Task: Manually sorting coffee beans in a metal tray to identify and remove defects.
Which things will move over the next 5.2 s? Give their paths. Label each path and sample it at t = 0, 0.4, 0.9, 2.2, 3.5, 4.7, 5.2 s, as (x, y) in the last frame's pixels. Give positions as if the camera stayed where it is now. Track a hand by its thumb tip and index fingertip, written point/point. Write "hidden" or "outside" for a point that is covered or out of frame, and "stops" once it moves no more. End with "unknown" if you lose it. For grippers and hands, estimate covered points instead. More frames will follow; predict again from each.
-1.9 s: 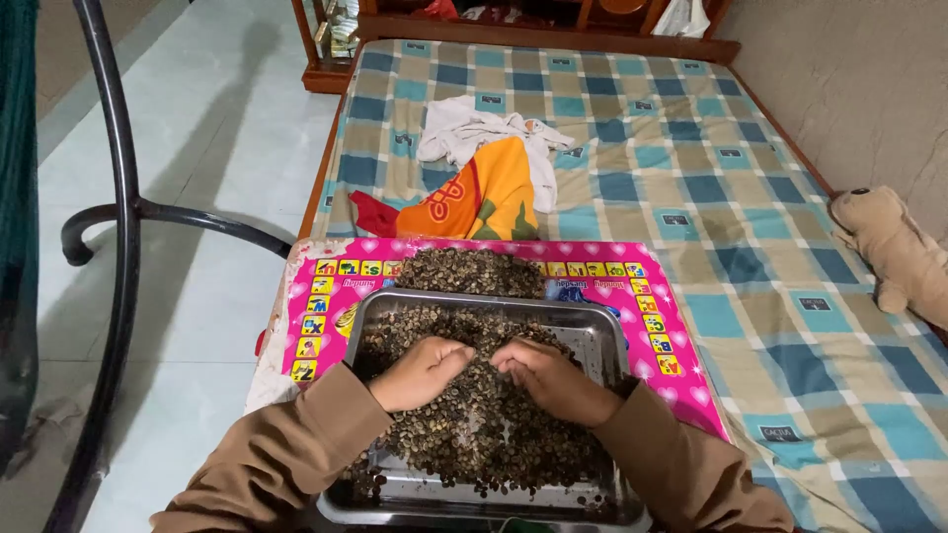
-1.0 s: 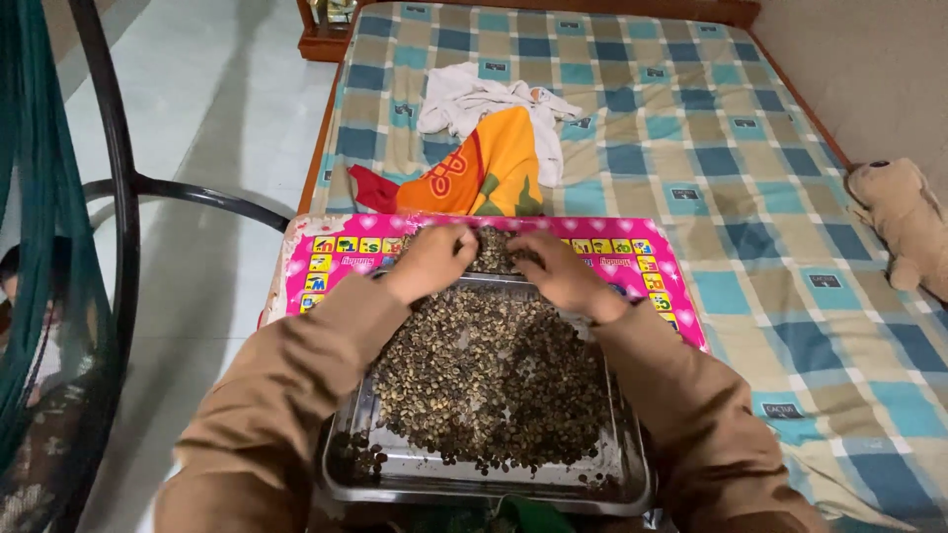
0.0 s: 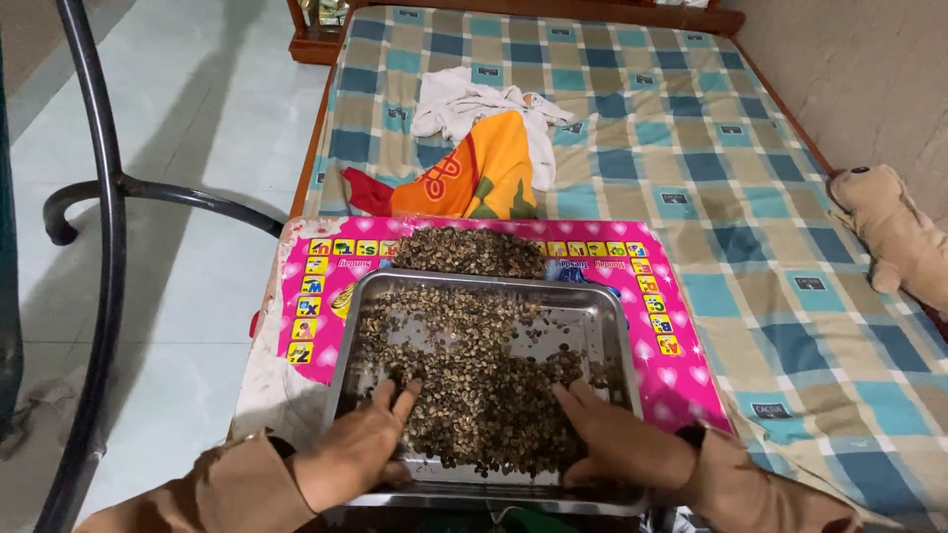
left hand: (396, 477)/(419, 377) (459, 420)/(463, 379) (428, 428)/(458, 354) (470, 351)/(477, 354) (462, 327)/(466, 343) (454, 317)/(458, 342) (483, 389)/(469, 380)
right hand: (572, 485)/(556, 386) (537, 436)/(505, 364) (518, 414)/(501, 346) (513, 343)/(485, 342) (500, 370)/(498, 371) (510, 351)/(501, 370) (500, 364)/(507, 373)

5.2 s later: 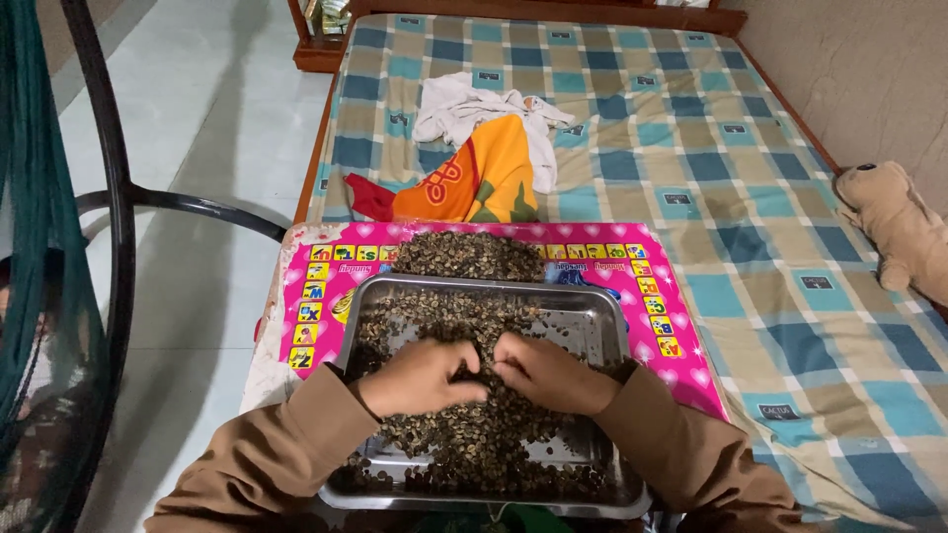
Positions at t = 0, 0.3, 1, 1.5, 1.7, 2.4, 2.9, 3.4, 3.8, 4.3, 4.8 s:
left hand: (482, 387)/(468, 378) (476, 382)/(464, 381) (471, 356)/(464, 350) (468, 349)/(458, 347) (466, 343)/(460, 349) (466, 342)/(448, 366) (466, 343)/(467, 338) (467, 361)/(459, 363) (450, 304)/(461, 331) (467, 362)/(458, 362) (458, 314)/(446, 347)
right hand: (498, 362)/(506, 370) (511, 345)/(506, 354) (524, 328)/(512, 330) (504, 375)/(501, 365) (504, 348)/(505, 358) (505, 341)/(508, 357) (503, 347)/(492, 336) (511, 341)/(504, 350) (502, 371)/(501, 361) (528, 329)/(530, 342) (501, 341)/(506, 361)

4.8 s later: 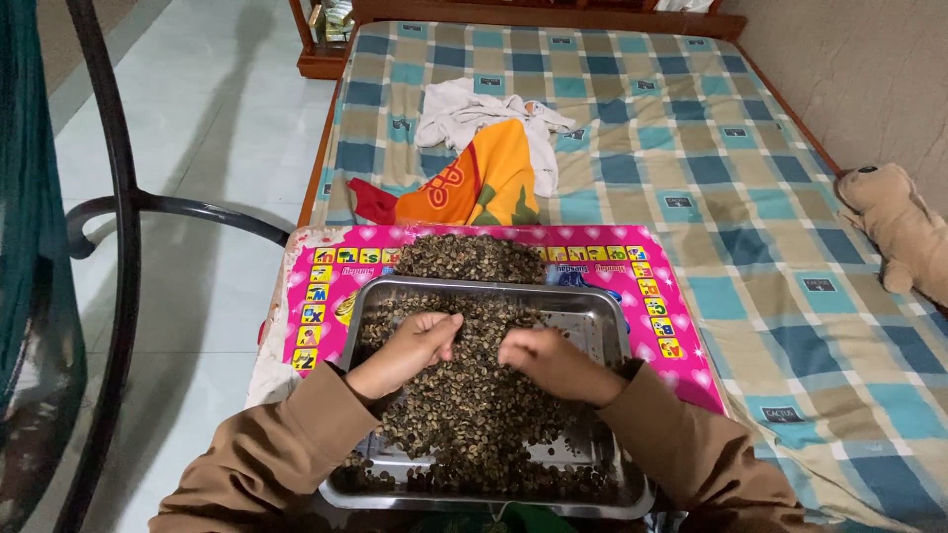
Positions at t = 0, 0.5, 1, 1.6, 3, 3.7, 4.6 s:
left hand: (459, 316)/(447, 349) (469, 403)/(452, 389) (456, 325)/(458, 329) (465, 371)/(453, 361) (467, 352)/(466, 362) (478, 410)/(470, 361) (486, 380)/(467, 392)
right hand: (501, 343)/(506, 363) (509, 345)/(507, 352) (505, 364)/(504, 345) (509, 364)/(509, 357) (507, 345)/(493, 355) (513, 328)/(507, 329) (531, 332)/(520, 337)

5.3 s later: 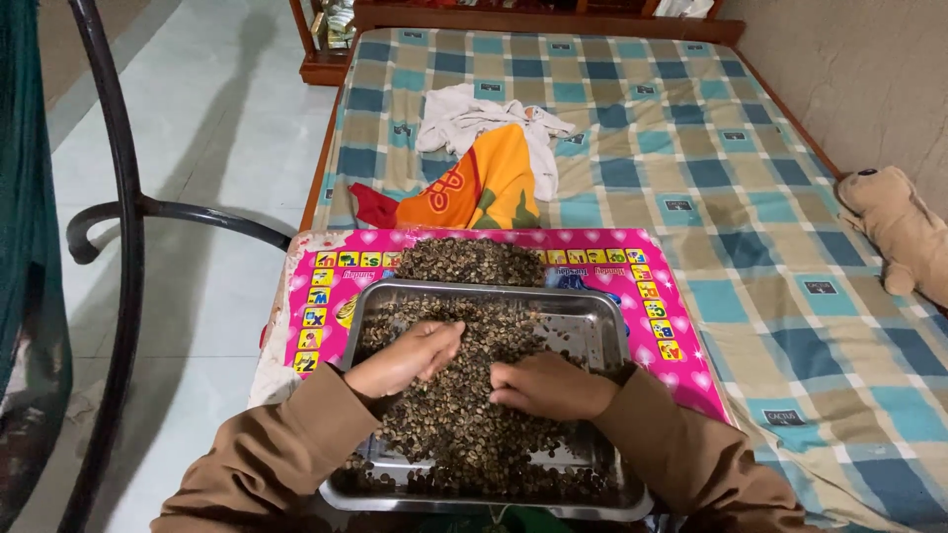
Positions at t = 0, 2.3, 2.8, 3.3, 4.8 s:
black smartphone: hidden hidden hidden (761, 473) (850, 289)
left hand: (460, 325)/(447, 358) (432, 322)/(437, 316) stops

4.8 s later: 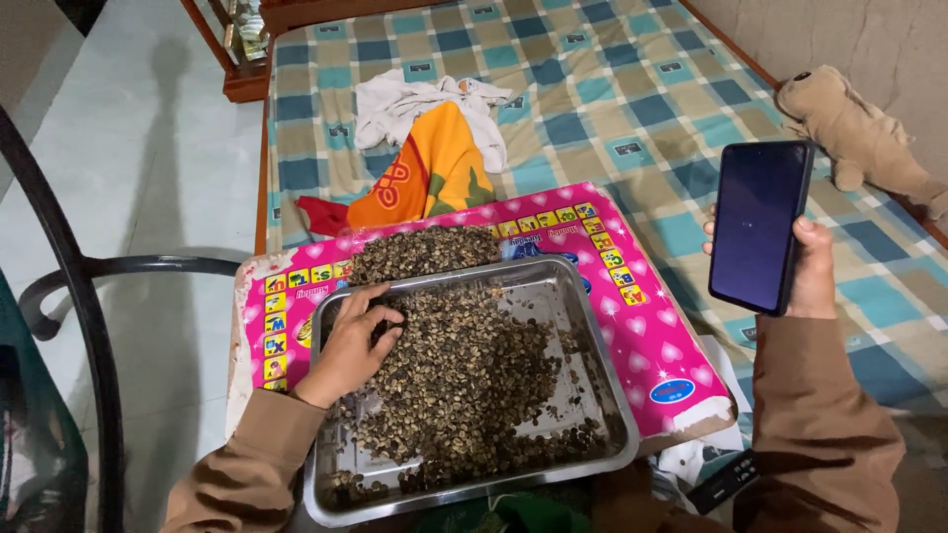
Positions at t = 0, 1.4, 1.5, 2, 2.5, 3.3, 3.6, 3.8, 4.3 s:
black smartphone: (758, 227) (636, 288) (628, 295) (589, 324) stops
left hand: (394, 335)/(397, 325) (396, 334)/(400, 321) (399, 340)/(404, 328) (427, 372)/(426, 352) (421, 361)/(424, 354) (415, 336)/(427, 326) (414, 335)/(426, 324) (415, 337)/(428, 330) (402, 323)/(416, 313)
right hand: (802, 225)/(745, 188) (626, 307)/(659, 283) (620, 314)/(654, 291) (573, 301)/(579, 273) (469, 346)/(464, 342) (460, 361)/(454, 352) (473, 337)/(464, 348) (477, 332)/(463, 348) (459, 357)/(449, 360)

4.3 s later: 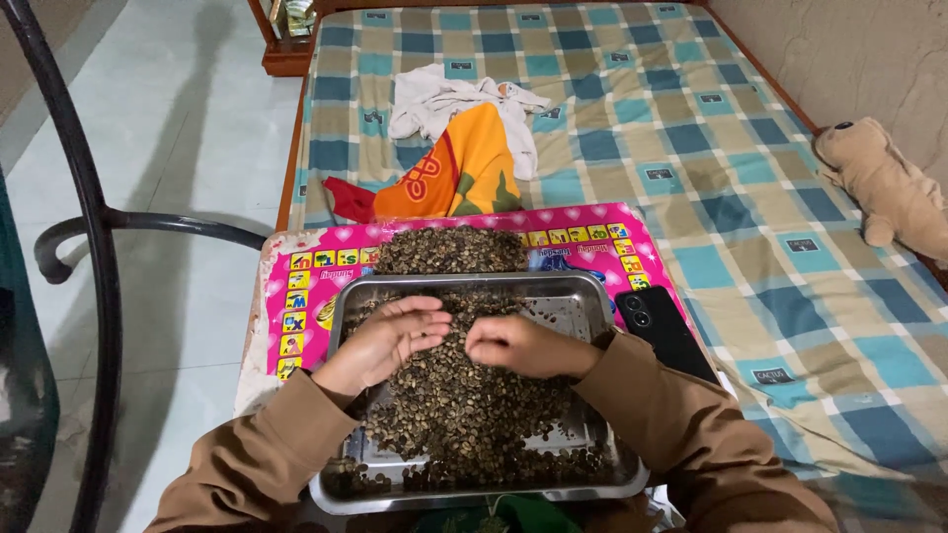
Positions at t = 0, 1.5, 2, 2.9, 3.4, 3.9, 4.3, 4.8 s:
left hand: (426, 314)/(440, 305) (463, 373)/(452, 363) (449, 339)/(437, 354) (445, 341)/(443, 332) (455, 364)/(441, 364) (437, 327)/(451, 334) (430, 310)/(424, 340) (451, 363)/(438, 362)
right hand: (481, 355)/(470, 357) (490, 318)/(480, 329) (484, 388)/(464, 362) (482, 375)/(467, 357) (482, 335)/(476, 345) (474, 353)/(473, 355) (493, 322)/(480, 331) (479, 364)/(465, 347)

